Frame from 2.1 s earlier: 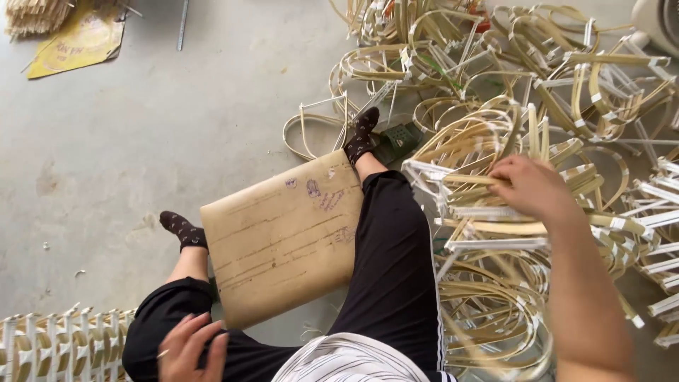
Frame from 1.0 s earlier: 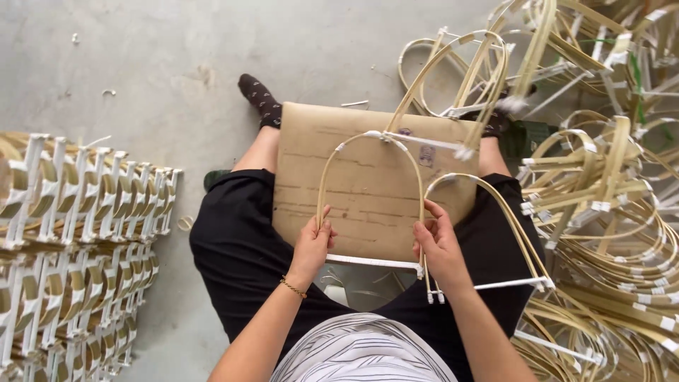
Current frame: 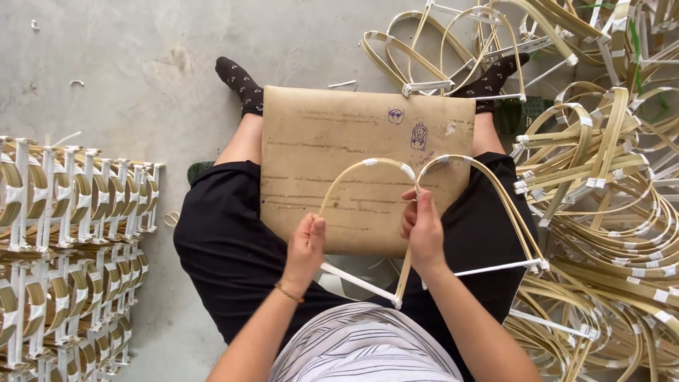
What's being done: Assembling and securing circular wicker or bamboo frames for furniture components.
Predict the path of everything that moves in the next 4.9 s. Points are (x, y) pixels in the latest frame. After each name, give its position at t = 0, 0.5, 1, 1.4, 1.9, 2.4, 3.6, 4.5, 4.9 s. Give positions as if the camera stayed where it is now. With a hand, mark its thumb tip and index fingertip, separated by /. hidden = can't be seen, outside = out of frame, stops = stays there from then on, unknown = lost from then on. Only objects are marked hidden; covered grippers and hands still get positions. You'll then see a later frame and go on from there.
arched bamboo frame with white crossbar: (367, 226) (346, 181) (351, 183) (351, 183) (351, 183) (351, 183) (351, 183) (351, 183) hidden
arched bamboo frame with white crossbar: (475, 218) (467, 211) (380, 240) (380, 270) (373, 271) (363, 197) (355, 190) (355, 190) hidden
arched bamboo frame with white crossbar: hidden hidden hidden hidden hidden hidden (618, 172) (477, 213) (360, 192)
left hand: (321, 220)/(323, 236) (328, 205)/(300, 175) (328, 203)/(323, 175) (305, 213)/(325, 208) (303, 213)/(314, 201) (310, 199)/(306, 175) (324, 210)/(317, 199) (377, 237)/(366, 191) (318, 201)/(307, 177)
right hand: (430, 188)/(406, 191) (427, 255)/(426, 237) (438, 243)/(445, 206) (422, 228)/(441, 196) (430, 245)/(434, 217) (394, 200)/(413, 164) (603, 181)/(629, 173) (582, 251)/(541, 243) (402, 211)/(410, 183)

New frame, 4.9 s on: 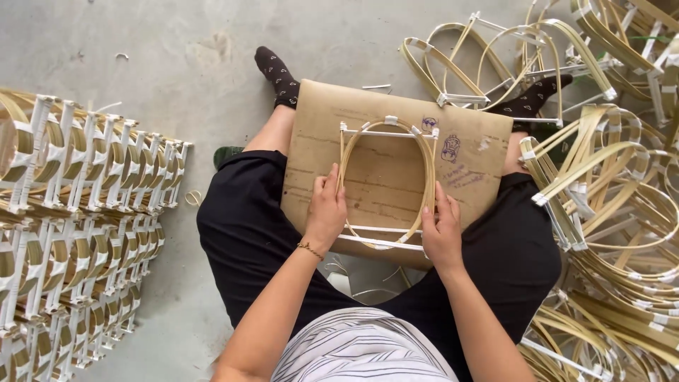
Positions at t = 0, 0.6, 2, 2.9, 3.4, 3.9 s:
arched bamboo frame with white crossbar: (584, 170) (585, 154) (383, 176) (402, 183) (402, 183) hidden
arched bamboo frame with white crossbar: hidden hidden (532, 173) (583, 185) (467, 197) (383, 176)
left hand: (343, 190)/(335, 165) (345, 190)/(333, 168) (340, 168)/(330, 140) (356, 187)/(349, 170) (406, 211)/(394, 161) (340, 187)/(327, 157)
right hand: (426, 209)/(438, 183) (518, 177)/(559, 164) (421, 193)/(447, 158) (594, 203)/(600, 202) (517, 235)/(534, 193) (427, 194)/(435, 167)

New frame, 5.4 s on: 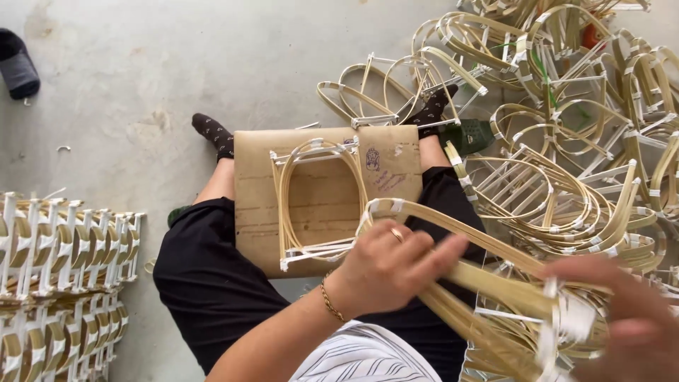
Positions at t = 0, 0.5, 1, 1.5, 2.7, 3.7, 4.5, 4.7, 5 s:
arched bamboo frame with white crossbar: (472, 302) (319, 193) (320, 189) (318, 188) (314, 197) (321, 195) (295, 192) (295, 192) hidden
arched bamboo frame with white crossbar: (483, 271) (332, 202) (318, 199) (324, 194) (331, 198) (411, 184) (345, 166) (303, 178) (310, 196)
left hand: (427, 252)/(454, 225) (280, 200)/(277, 180) (270, 195)/(268, 179) (268, 204)/(265, 183) (267, 199)/(258, 183) (273, 195)/(263, 187) (263, 193)/(245, 159) (266, 200)/(247, 175) (273, 215)/(264, 194)
right hand: (625, 312)/(574, 267) (379, 228)/(398, 185) (361, 220)/(365, 181) (360, 216)/(364, 178) (374, 205)/(366, 202) (451, 211)/(437, 211) (406, 220)/(401, 213) (360, 231)/(372, 192) (359, 230)/(367, 198)

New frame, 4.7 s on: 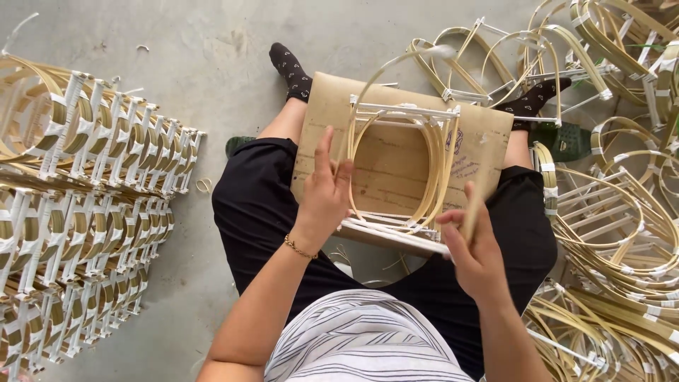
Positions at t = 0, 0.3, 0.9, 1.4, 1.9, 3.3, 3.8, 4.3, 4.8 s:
arched bamboo frame with white crossbar: (414, 154) (399, 171) (409, 169) (409, 169) (409, 169) hidden hidden hidden hidden
arched bamboo frame with white crossbar: (546, 178) (546, 178) (553, 172) (478, 174) (462, 211) (406, 164) (386, 162) stops
arched bamboo frame with white crossbar: hidden hidden hidden hidden hidden (588, 208) (588, 208) (571, 221) (603, 249)
left hand: (353, 164)/(337, 130) (345, 177)/(340, 152) (364, 182)/(345, 152) (388, 155)/(414, 151) (360, 168)/(384, 189) (355, 152)/(346, 116) (369, 145)/(351, 111) (352, 168)/(348, 152) (486, 246)/(496, 180)
right hand: (447, 225)/(470, 185) (433, 219)/(452, 187) (532, 180)/(564, 170) (462, 270)/(453, 257) (506, 216)/(535, 178) (446, 185)/(472, 151) (512, 187)/(539, 164) (586, 238)/(590, 244) outside

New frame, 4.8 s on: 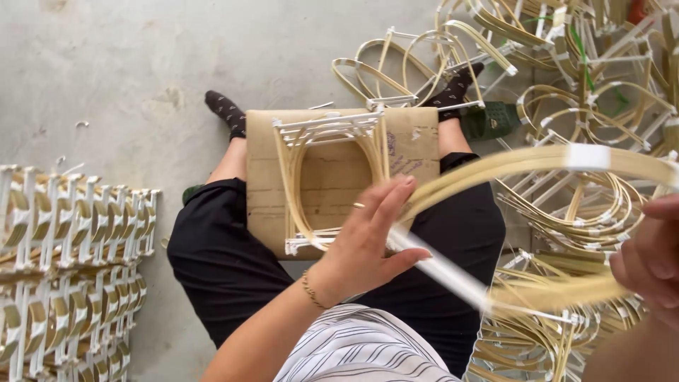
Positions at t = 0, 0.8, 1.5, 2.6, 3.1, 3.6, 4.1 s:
arched bamboo frame with white crossbar: (530, 228) (357, 178) (353, 180) (363, 182) stops
arched bamboo frame with white crossbar: hidden hidden hidden (554, 194) (529, 234) (492, 263) (505, 231)
left hand: (416, 242)/(405, 181) (279, 219)/(270, 179) (305, 205)/(290, 177) (282, 219)/(278, 206) (552, 272)/(545, 252) (555, 308)/(540, 290) (511, 310)/(528, 303)
right hand: outside/(654, 209) (433, 231)/(435, 192) (411, 207)/(418, 181) (562, 206)/(553, 210) (480, 301)/(488, 278) (524, 300)/(508, 281) (658, 280)/(636, 268)

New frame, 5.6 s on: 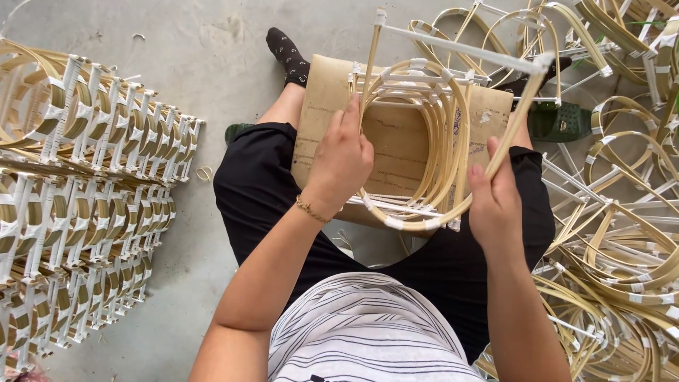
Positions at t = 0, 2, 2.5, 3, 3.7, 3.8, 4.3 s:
arched bamboo frame with white crossbar: (446, 133) (509, 154) stops
bunch of arched bamboo frames: (605, 334) (624, 299) (640, 262) (643, 252) stops
thin silvery tie strip: hidden hidden hidden (441, 308) (545, 253) (553, 138) (475, 132)
right hand: (478, 168)/(493, 140) (676, 315)/(656, 281) (563, 215)/(545, 221) (450, 294)/(455, 281) (599, 204)/(589, 200) (531, 164)/(528, 161) (430, 161)/(423, 160)

